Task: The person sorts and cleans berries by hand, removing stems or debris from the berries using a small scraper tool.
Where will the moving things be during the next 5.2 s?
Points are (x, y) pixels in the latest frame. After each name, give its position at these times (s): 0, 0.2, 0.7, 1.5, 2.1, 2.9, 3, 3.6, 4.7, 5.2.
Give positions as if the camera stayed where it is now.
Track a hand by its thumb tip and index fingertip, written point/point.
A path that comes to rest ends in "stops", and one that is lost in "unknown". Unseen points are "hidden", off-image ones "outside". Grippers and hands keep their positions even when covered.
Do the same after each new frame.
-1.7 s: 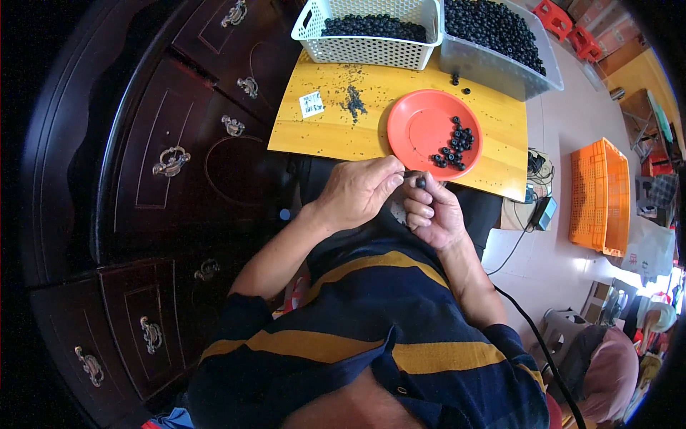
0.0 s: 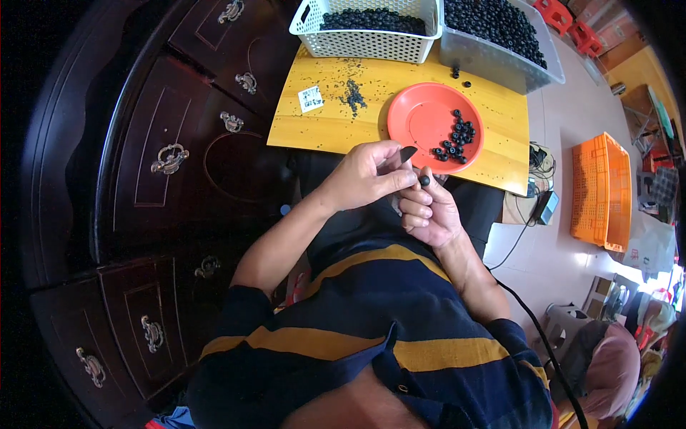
small metal scraper blade: (407, 153) (410, 160) (412, 162) (403, 125) (441, 149) (452, 163) (458, 165) (460, 168) (431, 150) (432, 157)
black berry: hidden hidden hidden hidden hidden hidden hidden hidden (439, 156) (454, 155)
left hand: (410, 176)/(408, 174) (414, 184)/(408, 172) (411, 183)/(417, 166) (404, 134)/(407, 114) (444, 164)/(446, 146) (445, 171)/(449, 159) (452, 173)/(456, 160) (451, 171)/(462, 161) (427, 160)/(433, 149) (446, 160)/(442, 151)
right hand: (431, 167)/(418, 183) (432, 166)/(414, 178) (429, 168)/(410, 179) (427, 159)/(408, 168) (468, 134)/(431, 126) (464, 142)/(438, 132) (469, 143)/(445, 131) (470, 149)/(445, 139) (442, 155)/(438, 162) (465, 155)/(452, 159)

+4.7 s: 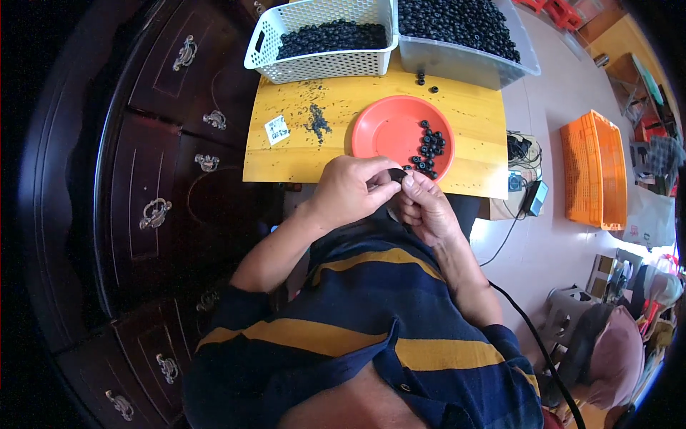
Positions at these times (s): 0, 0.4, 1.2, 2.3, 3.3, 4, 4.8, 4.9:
small metal scraper blade: (396, 174) (394, 185) (408, 185) (398, 192) (406, 193) (408, 187) (343, 46) (356, 59)
black berry: (404, 178) (417, 178) (418, 194) (406, 197) (412, 197) (410, 196) hidden hidden
left hand: (393, 184)/(397, 173) (410, 185)/(404, 178) (426, 208)/(395, 185) (413, 211)/(381, 194) (418, 210)/(385, 194) (416, 208)/(389, 189) (361, 70)/(349, 51) (372, 81)/(361, 60)
right hand: (407, 177)/(404, 184) (429, 176)/(417, 181) (432, 189)/(419, 191) (417, 193)/(415, 201) (424, 186)/(418, 190) (420, 188)/(406, 185) (421, 167)/(403, 168) (424, 163)/(405, 163)

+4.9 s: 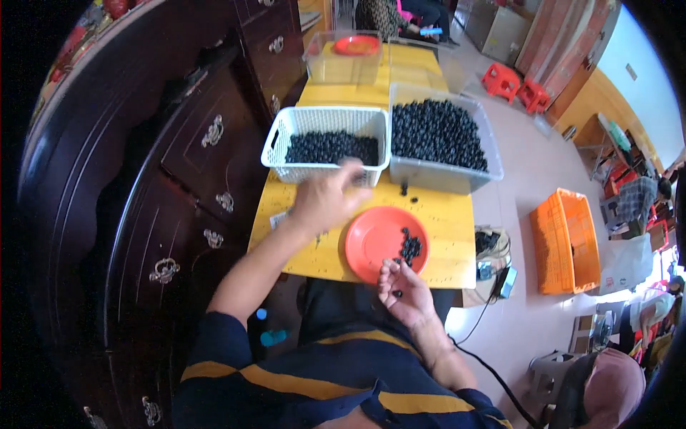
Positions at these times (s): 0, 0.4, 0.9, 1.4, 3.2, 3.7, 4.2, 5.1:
small metal scraper blade: (359, 177) (371, 220) (384, 270) (377, 266) (377, 274) (380, 273) (377, 271) (375, 269)
black berry: (398, 293) (393, 287) (388, 280) (382, 272) stops
left hand: (370, 196)/(363, 178) (398, 296)/(398, 284) (386, 278)/(385, 266) (382, 280)/(381, 269) (380, 278)/(378, 269) (378, 278)/(377, 269) (380, 279)/(383, 265) (384, 287)/(367, 274)
right hand: (405, 263)/(389, 263) (408, 259)/(386, 258) (398, 264)/(380, 265) (394, 267)/(376, 273) (392, 269)/(385, 276) stops

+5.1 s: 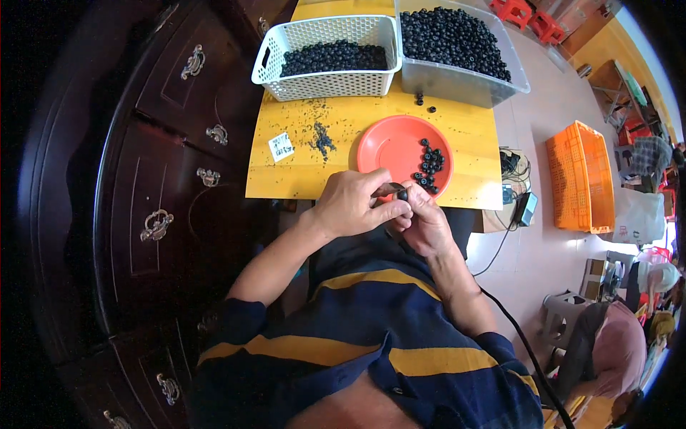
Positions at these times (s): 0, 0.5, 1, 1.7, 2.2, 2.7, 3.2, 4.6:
small metal scraper blade: (393, 187) (394, 189) (396, 192) (397, 192) (395, 193) (395, 196) (388, 155) (361, 146)
left hand: (406, 208)/(384, 192) (410, 211)/(384, 193) (409, 210)/(384, 195) (409, 208)/(384, 192) (406, 207)/(382, 192) (405, 208)/(383, 198) (389, 170)/(381, 157) (365, 158)/(351, 147)
right hand: (415, 188)/(402, 195) (413, 189)/(401, 196) (413, 191)/(403, 197) (413, 186)/(409, 200) (409, 188)/(406, 201) (411, 186)/(408, 201) (415, 184)/(410, 188) (396, 170)/(406, 146)

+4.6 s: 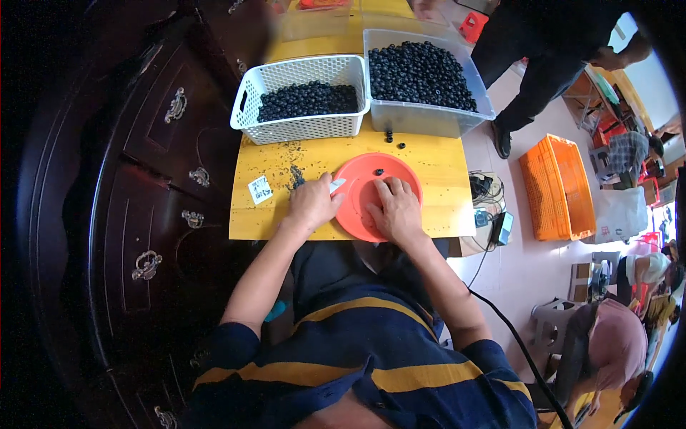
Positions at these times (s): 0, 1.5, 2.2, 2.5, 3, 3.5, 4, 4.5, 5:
small metal scraper blade: (337, 184) (339, 185) (333, 183) (354, 195) (372, 213) (367, 205) (369, 214) (369, 219) (369, 223)
handful of black berries: hidden (396, 205) (386, 222) (380, 218) (376, 231) (379, 231) (387, 236) (389, 238) hidden
black berry: hidden hidden hidden hidden hidden (372, 211) (377, 216) (382, 220) (378, 231)
left hand: (341, 196)/(327, 186) (343, 195)/(329, 189) (340, 196)/(328, 182) (359, 211)/(355, 193) (368, 222)/(368, 205) (368, 215)/(362, 210) (374, 225)/(380, 212) (380, 224)/(381, 216) (388, 248)/(363, 226)
right hand: (371, 206)/(379, 182) (396, 176)/(384, 177) (387, 193)/(366, 193) (391, 193)/(368, 191) (381, 198)/(363, 201) (380, 206)/(368, 213) (387, 211)/(378, 225) (393, 211)/(380, 220) (389, 220)/(379, 227)

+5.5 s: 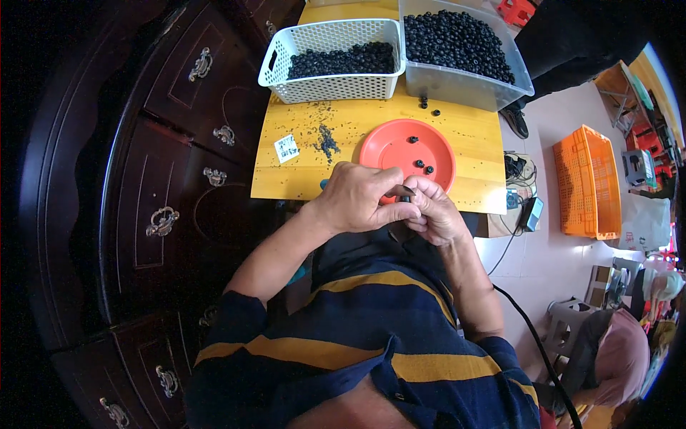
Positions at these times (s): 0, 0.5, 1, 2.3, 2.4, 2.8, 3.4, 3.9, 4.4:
left hand: (417, 216)/(391, 190) (416, 212)/(392, 188) (413, 206)/(388, 187) (414, 202)/(387, 182) (415, 202)/(387, 183) (412, 198)/(389, 181) (412, 197)/(384, 186) stops
right hand: (416, 188)/(406, 193) (417, 187)/(406, 191) (413, 183)/(411, 191) (412, 180)/(408, 184) (412, 180)/(407, 183) (413, 179)/(407, 182) (415, 177)/(412, 184) stops

